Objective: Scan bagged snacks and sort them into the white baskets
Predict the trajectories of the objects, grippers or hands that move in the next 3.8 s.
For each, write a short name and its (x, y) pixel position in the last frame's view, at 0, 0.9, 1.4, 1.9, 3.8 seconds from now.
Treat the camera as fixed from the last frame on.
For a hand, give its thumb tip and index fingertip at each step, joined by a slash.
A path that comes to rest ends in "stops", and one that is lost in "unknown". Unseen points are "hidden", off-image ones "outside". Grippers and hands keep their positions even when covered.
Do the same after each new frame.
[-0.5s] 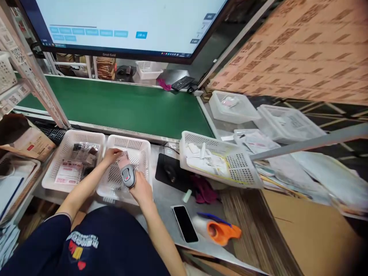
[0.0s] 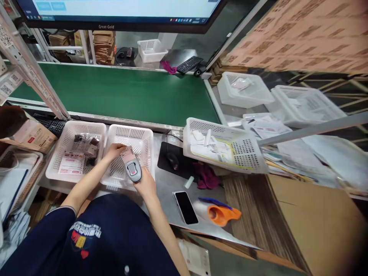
gray handheld barcode scanner: (133, 170) (134, 178) stops
right hand: (135, 179)/(135, 172) (133, 184)/(134, 178) (134, 186)/(134, 179) stops

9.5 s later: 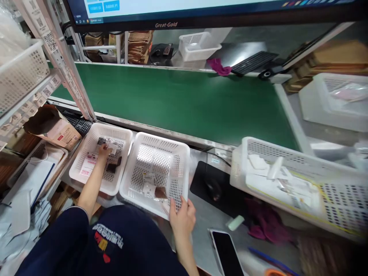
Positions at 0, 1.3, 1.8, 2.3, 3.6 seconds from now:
bagged dark snack: (112, 168) hidden (113, 153) (142, 177) (142, 177)
pink and white printed packet: (89, 165) (89, 165) (89, 165) (101, 170) (154, 159)
right hand: (172, 199)/(180, 196) (169, 202)/(180, 197) (169, 202)/(178, 196) (169, 203)/(178, 197) (165, 209)/(167, 201)

